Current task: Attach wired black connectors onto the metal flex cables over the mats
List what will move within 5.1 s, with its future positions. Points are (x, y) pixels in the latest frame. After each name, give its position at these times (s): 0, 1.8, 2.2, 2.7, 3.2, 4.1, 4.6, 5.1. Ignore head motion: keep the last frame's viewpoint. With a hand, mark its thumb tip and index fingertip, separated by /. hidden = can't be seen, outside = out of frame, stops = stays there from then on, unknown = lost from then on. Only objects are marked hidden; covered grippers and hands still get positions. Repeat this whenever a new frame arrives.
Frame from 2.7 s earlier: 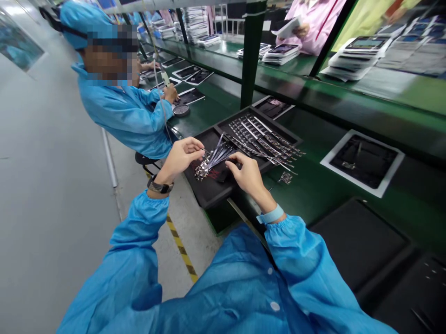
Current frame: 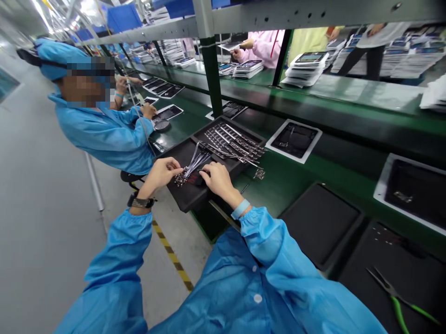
flex cable with metal board: (184, 173) outside hidden hidden hidden hidden hidden hidden
left hand: (185, 170)/(180, 170) outside outside (183, 172)/(181, 170) (181, 178)/(181, 176) (177, 172)/(176, 171) (181, 182)/(176, 180) (180, 182)/(175, 174)
right hand: (200, 172)/(203, 174) (350, 247)/(342, 242) (346, 241)/(334, 240) (280, 210)/(276, 213) (201, 175)/(204, 173) (198, 177)/(197, 178) (199, 178)/(198, 179) (199, 173)/(197, 173)

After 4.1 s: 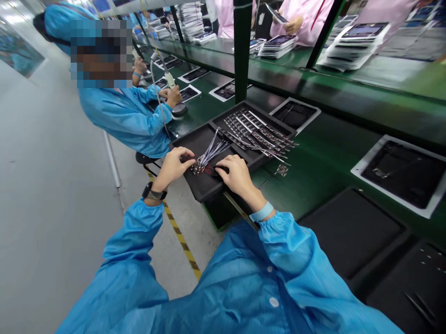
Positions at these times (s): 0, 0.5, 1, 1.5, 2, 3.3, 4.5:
left hand: (194, 161)/(193, 160) (197, 172)/(192, 169) (196, 171)/(192, 163) (195, 171)/(193, 160) (192, 165)/(189, 152) (191, 170)/(188, 158) (190, 166)/(187, 156)

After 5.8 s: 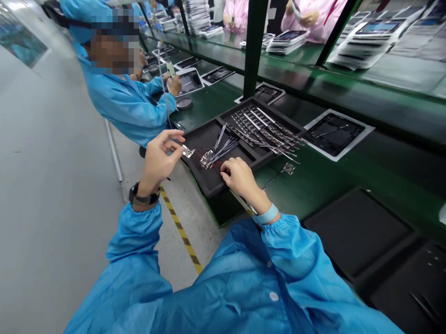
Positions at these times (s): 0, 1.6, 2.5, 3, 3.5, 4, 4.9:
flex cable with metal board: (188, 152) outside (338, 234) stops
left hand: (186, 148)/(183, 135) outside (317, 214)/(327, 212) (252, 192)/(253, 191) (208, 170)/(211, 161) (203, 166)/(204, 163) (205, 157)/(204, 158)
right hand: (223, 173)/(222, 174) (293, 200)/(289, 192) (374, 263)/(369, 254) (365, 256)/(360, 248) (339, 251)/(333, 245) (338, 252)/(332, 247) (232, 168)/(228, 161)

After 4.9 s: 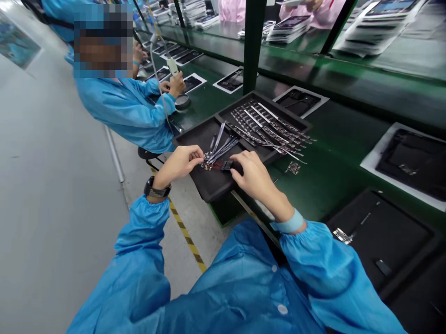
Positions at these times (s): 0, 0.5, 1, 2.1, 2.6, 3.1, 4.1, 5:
flex cable with metal board: (293, 169) (293, 169) (293, 169) (291, 178) (287, 178) (282, 179) (300, 185) (363, 207)
left hand: (203, 160)/(202, 161) (201, 165)/(199, 166) (247, 223)/(268, 212) (293, 179)/(288, 177) unknown
right hand: (232, 171)/(228, 163) (225, 170)/(225, 164) (316, 197)/(310, 189) outside outside outside outside outside

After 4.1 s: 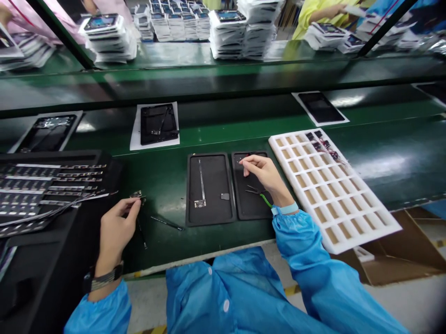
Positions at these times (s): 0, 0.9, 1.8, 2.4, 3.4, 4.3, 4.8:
flex cable with metal board: (138, 199) (154, 192) (195, 197) (195, 198) (197, 200) (147, 203) (145, 202)
left hand: (141, 202)/(140, 201) (151, 190)/(149, 185) (192, 191)/(189, 196) (194, 194)/(190, 199) (196, 198)/(189, 202) (147, 201)/(144, 202) unknown
right hand: (243, 163)/(240, 165) (224, 179)/(224, 179) (197, 199)/(199, 204) (198, 201)/(200, 205) (197, 206)/(201, 207) (216, 201)/(216, 193) (216, 201)/(220, 200)

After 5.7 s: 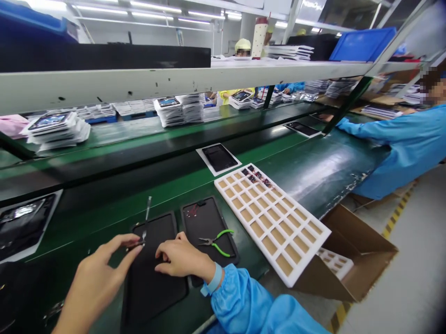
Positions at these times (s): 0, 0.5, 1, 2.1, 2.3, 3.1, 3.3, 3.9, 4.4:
flex cable with metal board: (141, 238) (206, 155) (213, 163) (161, 189) stops
flex cable with metal board: (45, 313) (45, 313) (45, 313) (45, 313) (47, 308) outside outside (113, 249) (134, 244)
left hand: (138, 248)/(135, 242) (207, 156)/(207, 154) (218, 158)/(215, 157) outside/(25, 325) (44, 315)/(46, 301) outside outside (111, 250)/(105, 246) (130, 247)/(122, 248)
right hand: (153, 274)/(157, 261) (154, 270)/(159, 265) (156, 266)/(156, 267) (197, 203)/(199, 198) (202, 204)/(200, 200) (205, 215)/(205, 214) (208, 215)/(208, 217) (186, 219)/(189, 217) (148, 239)/(155, 238)

